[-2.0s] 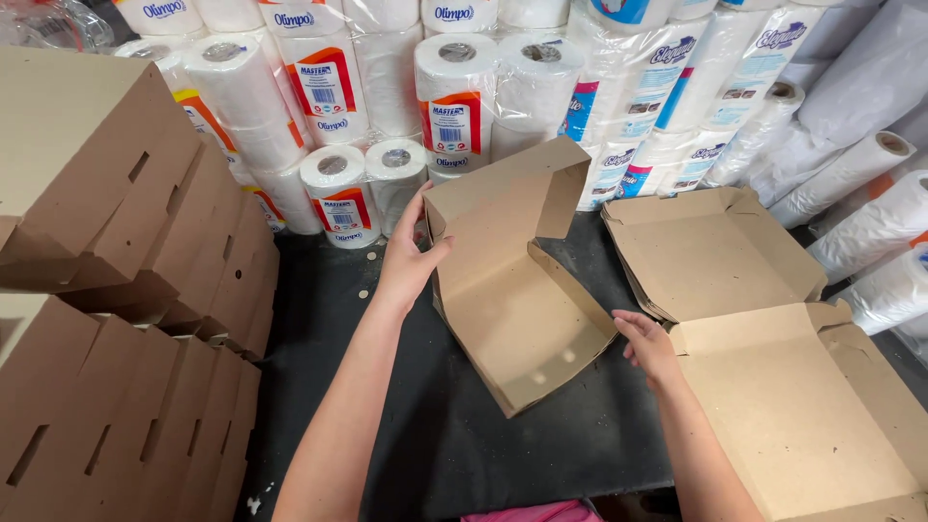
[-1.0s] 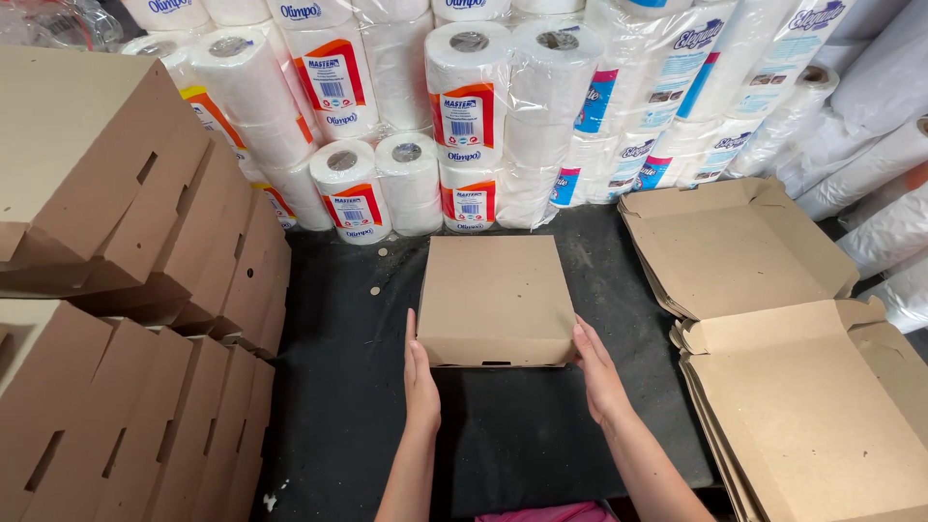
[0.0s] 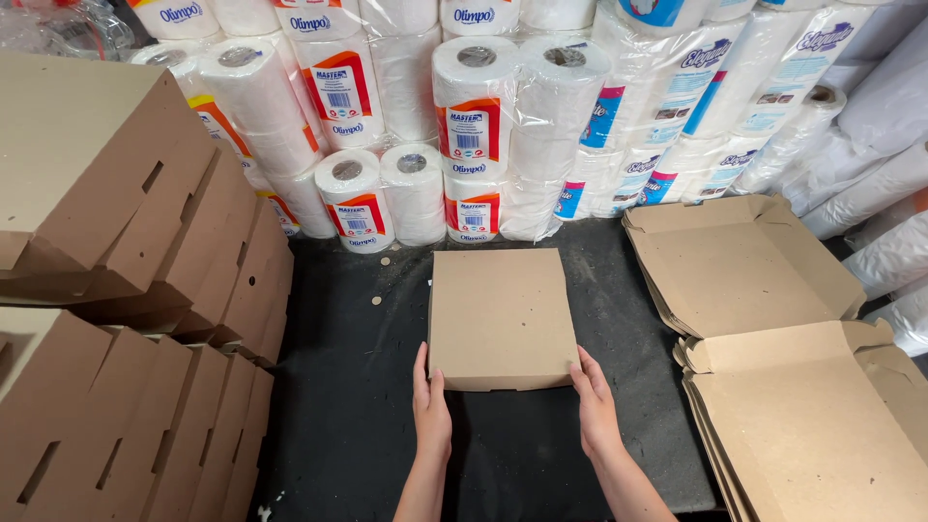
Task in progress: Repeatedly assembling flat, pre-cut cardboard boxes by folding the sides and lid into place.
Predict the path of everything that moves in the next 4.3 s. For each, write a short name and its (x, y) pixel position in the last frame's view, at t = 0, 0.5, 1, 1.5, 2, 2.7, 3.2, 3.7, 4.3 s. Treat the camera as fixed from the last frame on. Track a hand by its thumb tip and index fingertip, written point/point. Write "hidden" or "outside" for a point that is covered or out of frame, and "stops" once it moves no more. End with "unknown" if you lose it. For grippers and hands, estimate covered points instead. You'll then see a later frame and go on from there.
folded brown cardboard box: (502, 316) (474, 322) (349, 340) (167, 261) outside outside outside hidden hidden
left hand: (434, 371)/(424, 344) (407, 384)/(398, 360) (331, 423)/(248, 397) outside outside outside outside (648, 389)/(661, 377) outside/(751, 520)
right hand: (576, 365)/(575, 346) (563, 350)/(558, 342) (434, 409)/(421, 385) (383, 299)/(354, 282) (92, 156)/outside (121, 149)/outside (141, 262)/(16, 202) (745, 422)/(750, 392) outside

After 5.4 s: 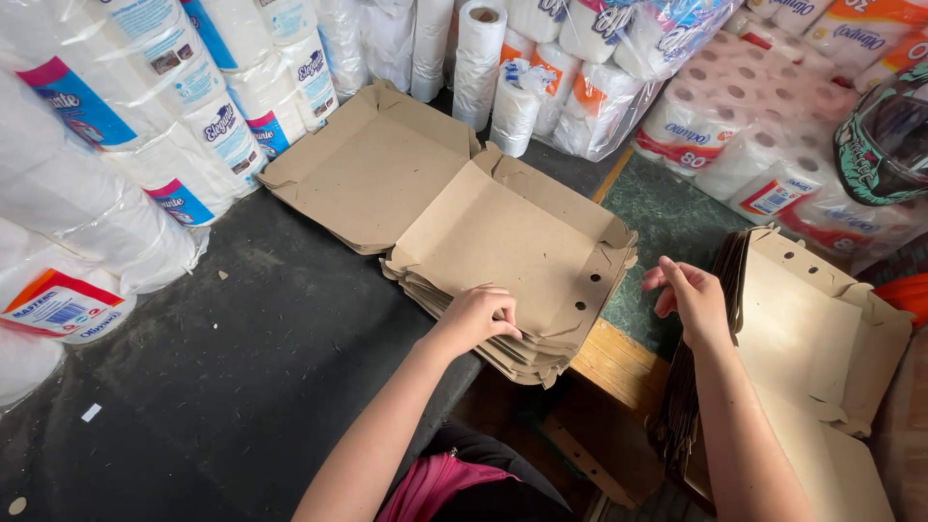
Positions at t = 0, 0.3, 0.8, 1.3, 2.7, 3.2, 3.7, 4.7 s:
flat pre-cut cardboard box blank: (442, 210) (439, 210) (442, 203) (438, 196) (437, 87) (450, 211) (89, 365) outside
left hand: (519, 338)/(507, 327) (529, 314)/(513, 314) (531, 295)/(516, 273) (360, 252)/(337, 242) (285, 217)/(303, 210) (246, 172)/(263, 149) outside (324, 510)/(264, 482)
right hand: (662, 257)/(649, 274) (622, 276)/(617, 296) (611, 259)/(611, 257) (630, 204)/(620, 171) outside unknown

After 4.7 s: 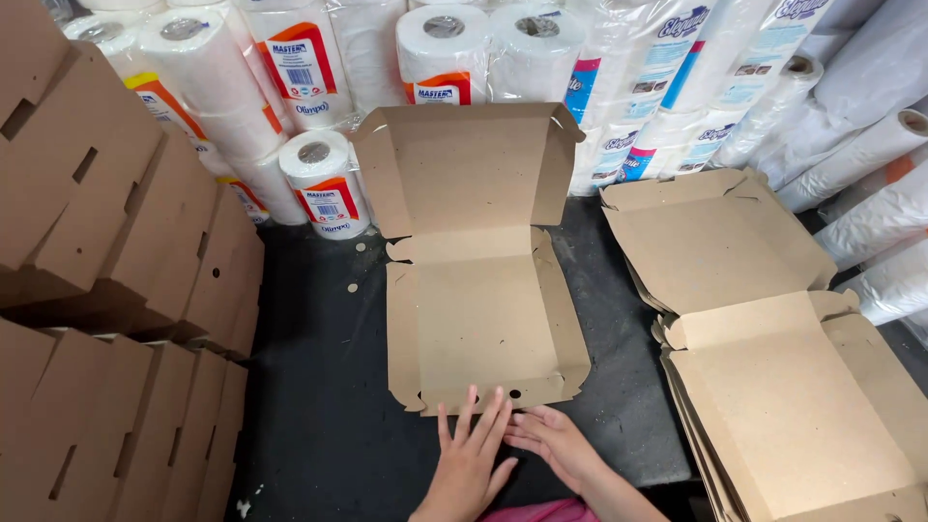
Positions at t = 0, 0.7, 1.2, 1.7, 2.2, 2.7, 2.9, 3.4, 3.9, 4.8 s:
flat pre-cut cardboard box blank: (471, 246) (472, 254) (472, 251) (474, 251) (472, 249) (467, 255) (465, 251) (466, 248) (468, 245) (538, 271)
left hand: (518, 454)/(510, 398) (527, 419)/(506, 371) (530, 386)/(526, 367) (539, 365)/(531, 372) (535, 370)/(528, 378) (399, 406)/(406, 378) (390, 403)/(387, 390) (414, 384)/(412, 384) (427, 382)/(423, 382) (530, 429)/(531, 382)
right hand: (517, 417)/(511, 415) (595, 370)/(589, 370) (579, 370)/(582, 367) (573, 370)/(575, 368) (553, 373)/(557, 373) (485, 392)/(486, 373) (453, 394)/(453, 382) (456, 373)/(452, 374) (468, 358)/(474, 342) (647, 260)/(667, 295)

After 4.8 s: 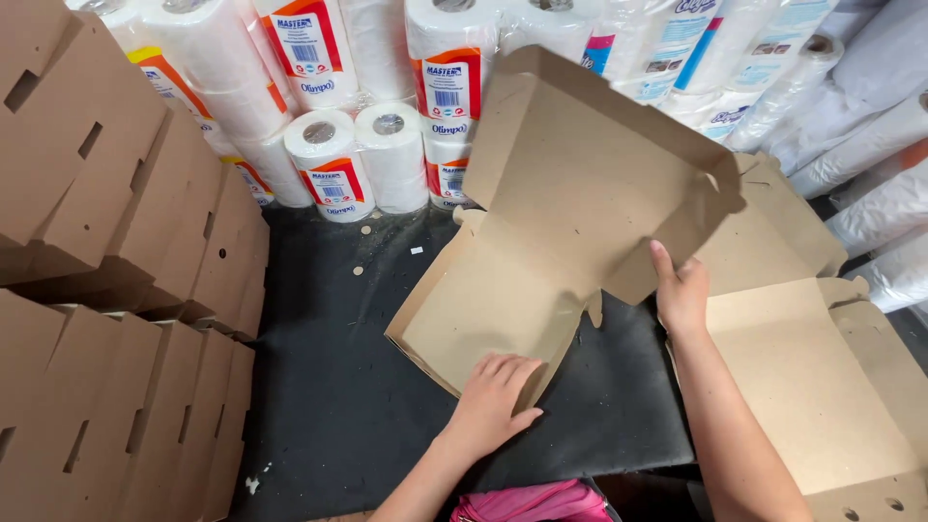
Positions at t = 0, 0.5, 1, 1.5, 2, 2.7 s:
flat pre-cut cardboard box blank: (544, 254) (562, 271) (553, 274) (539, 271) (536, 273) (452, 289)
left hand: (533, 410)/(535, 364) (472, 353)/(486, 329) (486, 356)/(483, 318) (482, 359)/(483, 319) (484, 359)/(485, 323) (389, 361)/(383, 359)
right hand: (655, 244)/(673, 280) (664, 321)/(664, 324) (551, 340)/(559, 328) (528, 330)/(540, 324) (521, 329)/(530, 333) (566, 363)/(584, 323)

